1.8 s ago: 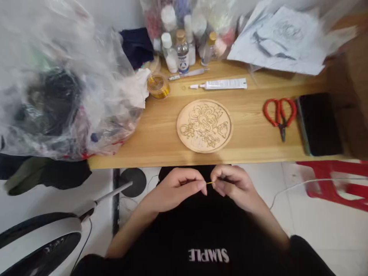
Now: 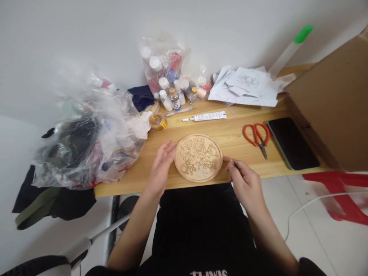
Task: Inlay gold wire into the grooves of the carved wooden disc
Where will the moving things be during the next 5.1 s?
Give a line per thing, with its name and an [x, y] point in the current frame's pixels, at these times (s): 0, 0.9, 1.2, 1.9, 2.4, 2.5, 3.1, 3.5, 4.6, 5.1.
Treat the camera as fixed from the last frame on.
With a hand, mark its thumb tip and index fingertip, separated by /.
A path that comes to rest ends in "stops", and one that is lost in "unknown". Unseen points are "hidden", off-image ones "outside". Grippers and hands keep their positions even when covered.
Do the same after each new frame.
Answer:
carved wooden disc: [198, 158] [192, 158] [192, 158] [192, 158] [192, 158] [192, 158] [193, 158] [192, 156] stops
length of gold wire: [231, 160] hidden hidden hidden hidden hidden hidden hidden [225, 111] [224, 111]
black tweezers: [236, 166] [237, 171] [250, 162] [218, 127] [215, 129] [216, 128] [217, 127] [223, 124] [232, 123] [233, 125]
left hand: [174, 152]/[172, 142] [173, 195]/[178, 190] [175, 205]/[180, 200] [209, 215]/[207, 215] [191, 188]/[190, 190] [178, 170]/[185, 172] [180, 165]/[173, 148] [177, 181]/[174, 167] [192, 193]/[195, 177] [198, 191]/[198, 172]
right hand: [230, 164]/[226, 170] [229, 170]/[230, 177] [236, 160]/[236, 169] [214, 127]/[213, 121] [214, 130]/[209, 127] [213, 129]/[211, 127] [215, 122]/[216, 130] [219, 118]/[219, 123] [222, 116]/[230, 127] [244, 102]/[230, 124]

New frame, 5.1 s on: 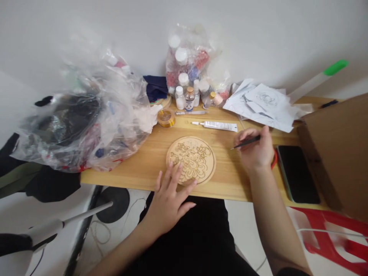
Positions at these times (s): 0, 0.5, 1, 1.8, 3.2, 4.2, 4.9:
black tweezers: [247, 142] [244, 134] [228, 129] [199, 117] [202, 119] [207, 137] [207, 136]
tiny bent gold wire piece: [187, 122] [187, 122] [187, 122] [187, 122] [186, 124] [192, 140] [191, 140]
left hand: [193, 200]/[197, 181] [242, 203]/[251, 188] [242, 200]/[250, 189] [242, 200]/[250, 192] [241, 198]/[249, 187] [242, 203]/[251, 189] [241, 199]/[250, 187]
right hand: [268, 121]/[244, 140] [240, 128]/[238, 134] [216, 132]/[218, 127] [192, 119]/[190, 118] [193, 123]/[192, 121] [201, 142]/[197, 140] [200, 142]/[197, 140]

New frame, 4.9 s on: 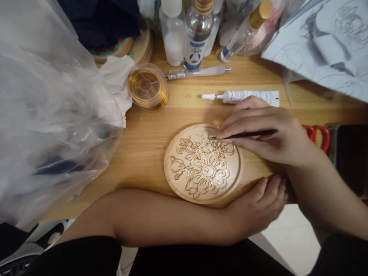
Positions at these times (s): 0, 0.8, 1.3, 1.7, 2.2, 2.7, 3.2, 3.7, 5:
black tweezers: [244, 135] [244, 134] [244, 135] [243, 136] [241, 136] [236, 106] [218, 95] [264, 101] [252, 147]
small white glue cap: [208, 97] [208, 97] [208, 97] [208, 97] [208, 97] [208, 97] [208, 97] [208, 97] [197, 92]
tiny bent gold wire piece: [207, 138] [207, 137] [207, 138] [207, 138] [207, 138] [198, 118] [190, 109] [191, 113] [191, 113]
right hand: [226, 145]/[221, 142] [226, 138]/[221, 143] [224, 139]/[220, 144] [225, 143]/[220, 144] [224, 141]/[220, 148] [216, 115]/[208, 117] [200, 106]/[197, 106] [227, 113]/[225, 106] [262, 103]/[266, 91]

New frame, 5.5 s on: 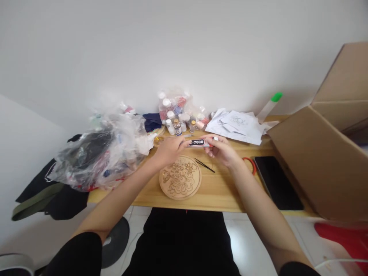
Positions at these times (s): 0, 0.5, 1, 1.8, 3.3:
B-7000 glue tube: [200, 143] [229, 133] [233, 131] [206, 137] [189, 153]
left hand: [188, 140]/[183, 146] [199, 136]/[193, 138] [193, 137]/[196, 139] [229, 212]/[238, 200] [225, 211]/[240, 209]
right hand: [206, 138]/[201, 139] [243, 121]/[233, 130] [246, 121]/[235, 129] [216, 119]/[207, 132] [197, 141]/[189, 148]

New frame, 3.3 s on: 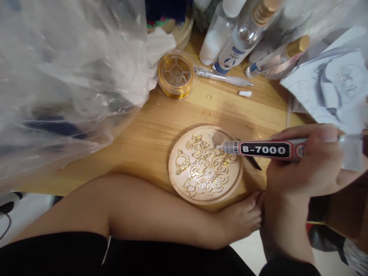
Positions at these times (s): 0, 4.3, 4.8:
B-7000 glue tube: [273, 150] [271, 158] [270, 156]
left hand: [257, 221]/[265, 212] [254, 218]/[269, 206] [255, 219]/[268, 207]
right hand: [321, 128]/[276, 137] [308, 139]/[268, 150] [317, 137]/[269, 146]

